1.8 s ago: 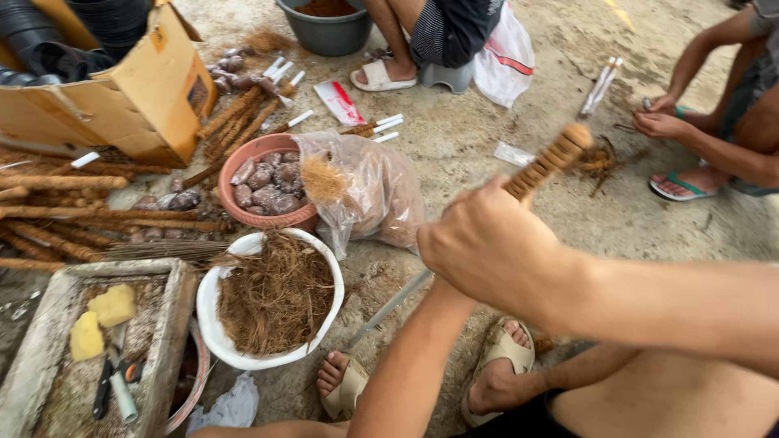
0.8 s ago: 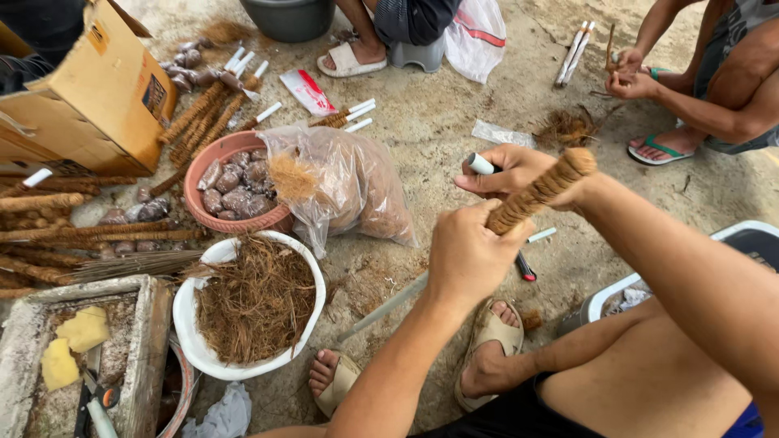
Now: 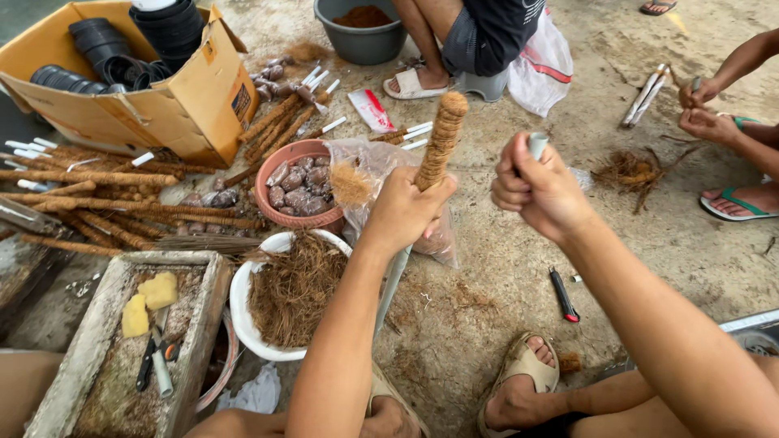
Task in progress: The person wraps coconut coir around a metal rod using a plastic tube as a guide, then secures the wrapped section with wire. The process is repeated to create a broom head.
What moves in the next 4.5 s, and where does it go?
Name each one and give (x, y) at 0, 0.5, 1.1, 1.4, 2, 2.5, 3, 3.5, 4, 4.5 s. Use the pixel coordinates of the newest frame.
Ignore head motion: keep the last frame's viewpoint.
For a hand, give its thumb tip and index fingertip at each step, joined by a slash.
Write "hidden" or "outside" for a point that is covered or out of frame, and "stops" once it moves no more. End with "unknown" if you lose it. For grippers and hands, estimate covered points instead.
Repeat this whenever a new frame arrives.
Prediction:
grey rod with coir-wrapped end: (437, 153) (450, 147) (598, 281) (559, 258) (480, 173) (537, 182) (597, 316) (530, 232) (487, 203) (518, 202)
short plastic tube wound with black wire: (537, 148) (435, 255) (473, 243) (502, 197) (551, 212) (460, 266) (506, 249) (537, 255) (543, 229) (568, 224)
left hand: (458, 179)/(438, 203) (456, 167)/(445, 183) (587, 292)/(566, 281) (540, 275)/(526, 269) (481, 196)/(462, 226) (527, 207)/(510, 223) (576, 335)/(557, 312) (518, 253)/(511, 260) (503, 225)/(511, 238) (536, 243)/(516, 223)
right hand: (521, 137)/(513, 167) (458, 254)/(451, 242) (478, 266)/(501, 251) (487, 225)/(521, 227) (539, 205)/(526, 227) (499, 263)/(487, 249) (495, 279)/(535, 272) (527, 228)/(503, 221) (507, 224)/(495, 228) (525, 231)/(515, 223)

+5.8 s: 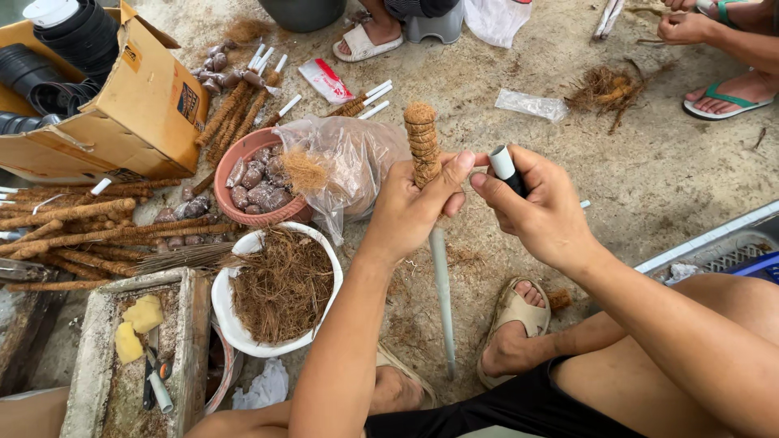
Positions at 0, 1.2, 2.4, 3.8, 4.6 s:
grey rod with coir-wrapped end: (425, 158) (390, 143) (650, 203) (650, 163) (634, 131)
short plastic tube wound with black wire: (509, 174) (449, 182) (672, 221) (617, 203) (592, 196)
left hand: (468, 156)/(486, 162) (409, 155)/(415, 147) (567, 212)/(520, 170) (575, 213)/(517, 179) (575, 212)/(514, 173)
right hand: (474, 180)/(473, 176) (426, 181)/(436, 187) (656, 227)/(649, 215) (639, 214)/(651, 193) (595, 194)/(630, 177)

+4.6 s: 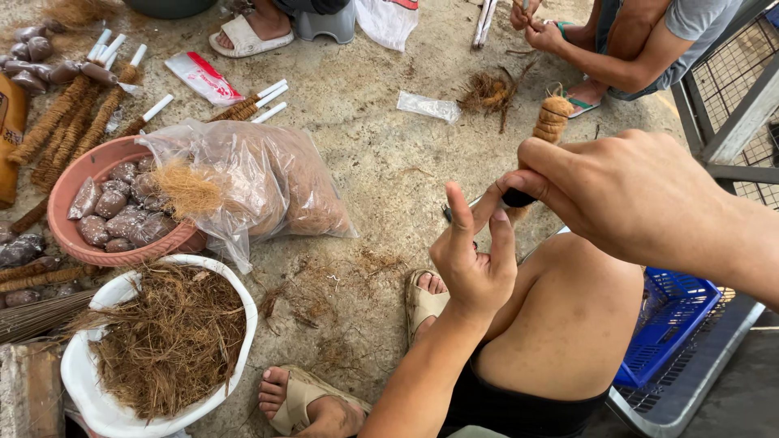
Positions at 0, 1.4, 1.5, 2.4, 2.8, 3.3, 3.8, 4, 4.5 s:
grey rod with coir-wrapped end: (547, 131) (472, 152) (464, 150) (439, 171) (433, 185) (420, 191) (433, 206) (437, 208) (412, 193)
short plastic tube wound with black wire: (516, 195) (486, 184) (488, 165) (416, 223) (391, 235) (355, 264) (349, 394) (309, 360) (290, 433)
left hand: (500, 211)/(447, 177) (493, 212)/(411, 214) (488, 216)/(425, 213) (440, 215)/(345, 199) (409, 230)/(382, 196) (382, 238)/(381, 264) (381, 329)/(364, 398) (342, 308)/(331, 378) (321, 364)/outside
right hand: (519, 192)/(546, 174) (487, 157)/(514, 154) (483, 154)/(510, 153) (422, 149)/(433, 142) (414, 139)/(424, 133) (403, 156)/(407, 146) (402, 158)/(425, 148) (405, 178)/(399, 159) (374, 144)/(403, 173)

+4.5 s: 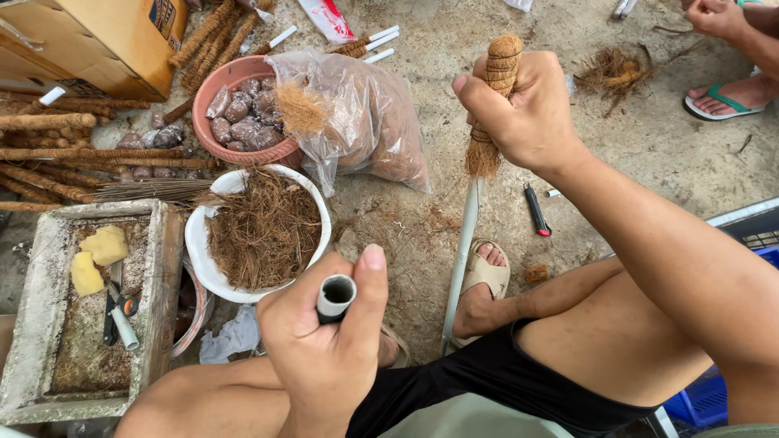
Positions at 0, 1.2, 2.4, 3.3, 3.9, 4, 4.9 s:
grey rod with coir-wrapped end: (487, 140) (418, 113) (328, 113) (363, 123) (356, 137) (352, 137) (359, 140)
short plastic tube wound with black wire: (333, 301) (476, 224) (609, 296) (653, 256) (663, 265) (659, 269) (644, 225)
left hand: (368, 257)/(349, 312) (478, 230)/(457, 178) (357, 82)/(366, 124) (399, 116)/(403, 129) (391, 128)/(405, 145) (387, 125)/(403, 141) (396, 132)/(396, 170)
right hand: (461, 84)/(483, 118) (459, 236)/(451, 168) (552, 267)/(566, 286) (597, 237)/(614, 265) (600, 245)/(629, 280) (604, 252)/(631, 286) (592, 208)/(624, 251)

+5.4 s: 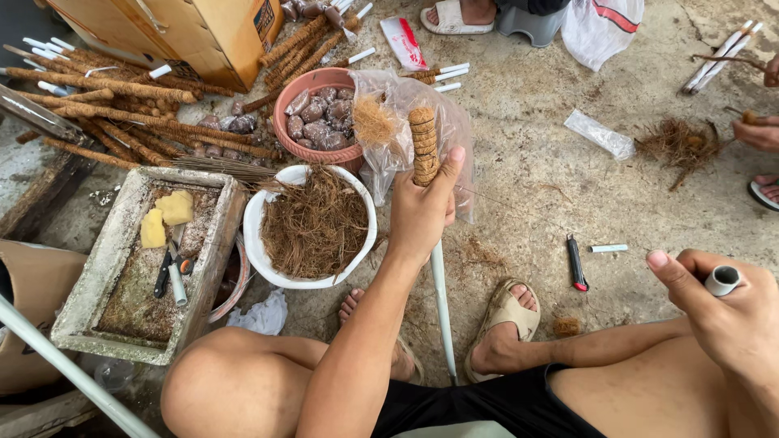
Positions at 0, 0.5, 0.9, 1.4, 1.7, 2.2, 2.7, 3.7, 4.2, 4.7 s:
grey rod with coir-wrapped end: (425, 156) (452, 174) (456, 183) (455, 165) (517, 83) (480, 191) (641, 281) (488, 93) (484, 79) (695, 129)
short plastic tube wound with black wire: (721, 281) (716, 271) (746, 269) (754, 248) outside (537, 209) (633, 86) (665, 120) (699, 223) (499, 238)
left hand: (459, 157)/(447, 198) (495, 189)/(474, 214) (500, 209)/(467, 226) (491, 188)/(474, 210) (542, 101)/(523, 142) (648, 189)/(635, 177) (623, 268)/(625, 264) (516, 112)/(489, 152) (503, 94)/(479, 137) (665, 145)/(641, 142)
right hand: (658, 258)/(673, 297) (662, 250)/(675, 290) (681, 245)/(698, 290) (691, 229)/(712, 272) (733, 231)/(746, 255) (563, 189)/(579, 176) (600, 117)/(637, 115) (612, 118)/(649, 158) (627, 195)/(664, 240) (543, 205)/(570, 188)

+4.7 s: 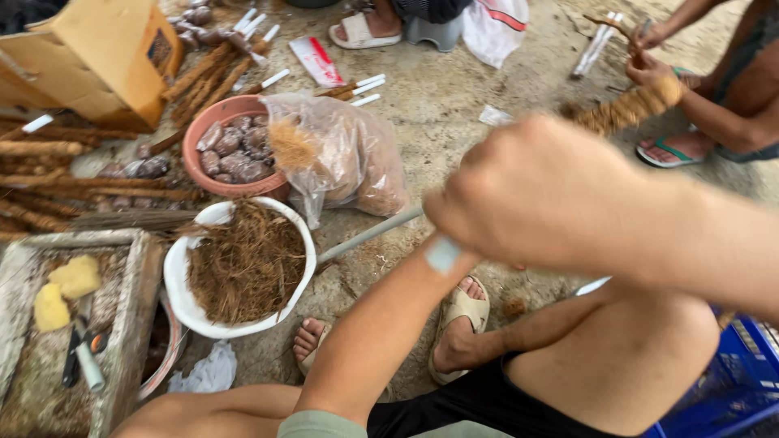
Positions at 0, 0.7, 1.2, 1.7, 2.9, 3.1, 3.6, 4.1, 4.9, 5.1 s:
grey rod with coir-wrapped end: (602, 118) (534, 192) (438, 119) (424, 106) (623, 256) (596, 225) (485, 135) (472, 133) (497, 132) (580, 163)
short plastic tube wound with black wire: (444, 253) (571, 112) (558, 114) (568, 116) (557, 171) (571, 156) (556, 134) (543, 129) (504, 262) (473, 263)
left hand: (579, 136)/(558, 135) (529, 204)/(514, 214) (472, 154)/(443, 174) (455, 124)/(430, 161) (592, 265)/(579, 250) (572, 243)/(566, 220) (507, 166)/(486, 190) (497, 158)/(466, 187) (489, 162)/(478, 189) (528, 193)/(510, 219)
right hand: (481, 211)/(503, 191) (527, 137)/(558, 155) (514, 118)/(554, 152) (526, 111)/(546, 152) (538, 201)/(567, 188) (535, 187)/(578, 195) (513, 140)/(540, 173) (498, 129)/(516, 164) (492, 241)/(515, 241) (503, 225)/(521, 225)

